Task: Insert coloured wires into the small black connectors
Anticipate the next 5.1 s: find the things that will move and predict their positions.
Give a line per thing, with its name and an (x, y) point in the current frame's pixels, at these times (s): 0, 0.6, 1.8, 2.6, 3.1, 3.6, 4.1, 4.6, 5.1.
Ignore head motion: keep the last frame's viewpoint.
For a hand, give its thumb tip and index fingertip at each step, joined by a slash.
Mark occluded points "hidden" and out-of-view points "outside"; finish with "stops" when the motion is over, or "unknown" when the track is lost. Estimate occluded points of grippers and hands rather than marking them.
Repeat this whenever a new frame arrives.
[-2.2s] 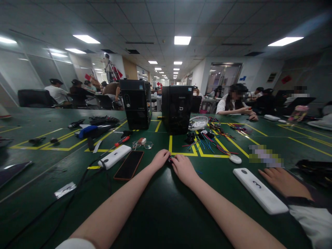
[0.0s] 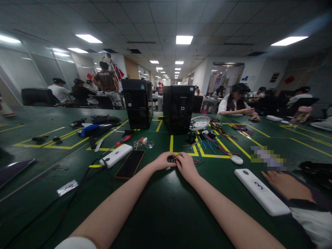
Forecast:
right hand: (178, 161)/(176, 160) (178, 161)/(176, 160) (179, 158)/(177, 158) (176, 162)/(175, 161) (181, 159)/(179, 159) (181, 158)/(179, 160) (181, 158)/(179, 160) (183, 156)/(180, 157) (173, 167)/(171, 167)

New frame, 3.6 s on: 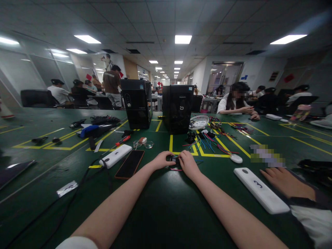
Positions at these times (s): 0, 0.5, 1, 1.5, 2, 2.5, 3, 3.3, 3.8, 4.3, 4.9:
right hand: (180, 158)/(179, 159) (181, 158)/(179, 159) (182, 156)/(180, 157) (172, 167)/(171, 167) (177, 159)/(175, 158) (176, 156)/(175, 157) (172, 164)/(169, 164) (171, 169)/(169, 166) (176, 170)/(174, 167) (179, 168)/(174, 166) (180, 168)/(177, 166)

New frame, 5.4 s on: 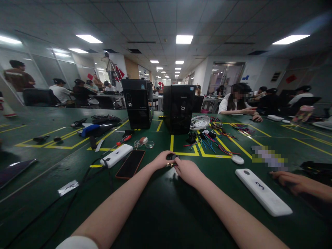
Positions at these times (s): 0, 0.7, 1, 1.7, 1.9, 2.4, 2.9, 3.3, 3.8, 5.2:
black connector with coloured wires: (172, 158) (175, 161) (188, 160) (217, 159) stops
right hand: (177, 167)/(175, 162) (179, 164)/(181, 162) (193, 160)/(194, 160) (224, 149)/(226, 154) (225, 151)/(224, 151) (221, 154)/(219, 152) (219, 155)/(216, 153) (218, 157)/(216, 156) (227, 147)/(227, 150) (223, 159)/(221, 159)

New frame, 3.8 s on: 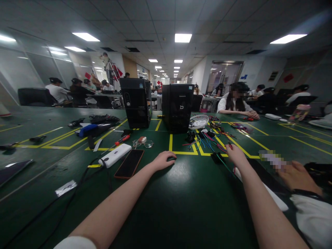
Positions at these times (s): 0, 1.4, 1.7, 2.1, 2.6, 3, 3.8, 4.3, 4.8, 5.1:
black connector with coloured wires: (216, 158) (216, 158) (216, 158) (216, 157) (216, 158) (216, 158) (199, 158) (172, 162) stops
left hand: (175, 162)/(177, 159) (175, 162)/(177, 158) (175, 162)/(177, 158) (175, 162)/(177, 158) (175, 162)/(177, 158) (175, 162)/(177, 158) (175, 161)/(177, 158) (170, 153)/(173, 153) (170, 153)/(174, 153) (168, 151)/(172, 151)
right hand: (225, 145)/(225, 148) (221, 157)/(219, 157) (220, 157)/(219, 160) (220, 158)/(219, 161) (222, 151)/(218, 150) (221, 152)/(219, 152) (197, 156)/(200, 157) (171, 169)/(171, 157) (168, 170)/(169, 158) (168, 169)/(169, 155)

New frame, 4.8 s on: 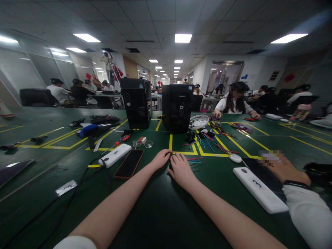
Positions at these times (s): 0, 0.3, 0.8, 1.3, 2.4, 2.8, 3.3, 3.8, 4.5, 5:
black connector with coloured wires: (170, 163) (169, 163) (173, 162) (172, 162) (172, 161) (171, 158) (169, 155) (169, 157) (169, 154) (172, 157)
left hand: (170, 153)/(174, 153) (168, 151)/(172, 151) (173, 154)/(176, 154) (171, 152)/(173, 148) (175, 168)/(177, 155) (173, 163)/(174, 153) (173, 161)/(174, 152) (173, 163)/(175, 156) (171, 158)/(172, 152) (174, 161)/(174, 154)
right hand: (168, 170)/(169, 158) (168, 169)/(168, 155) (173, 166)/(173, 158) (172, 168)/(172, 158) (177, 164)/(175, 157) (178, 163)/(174, 158) (172, 158)/(170, 157) (172, 159)/(170, 158) (169, 166)/(171, 166) (178, 157)/(176, 156)

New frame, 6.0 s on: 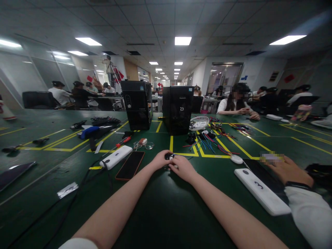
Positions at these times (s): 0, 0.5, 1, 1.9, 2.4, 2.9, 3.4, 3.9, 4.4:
black connector with coloured wires: (170, 157) (172, 158) (172, 158) (171, 156) (172, 158) (176, 161) (211, 159) (217, 158) (219, 159)
left hand: (172, 161)/(173, 154) (176, 163)/(177, 154) (176, 163)/(175, 158) (173, 161)/(174, 150) (173, 156)/(174, 149) (170, 150)/(174, 148) (174, 154)/(176, 151) (174, 157)/(177, 156) (174, 158)/(177, 157)
right hand: (171, 165)/(171, 165) (175, 157)/(174, 156) (177, 155)/(175, 155) (172, 170)/(172, 164) (177, 168)/(174, 165) (176, 163)/(179, 159) (209, 158)/(216, 160) (214, 156)/(223, 159) (222, 155)/(223, 156)

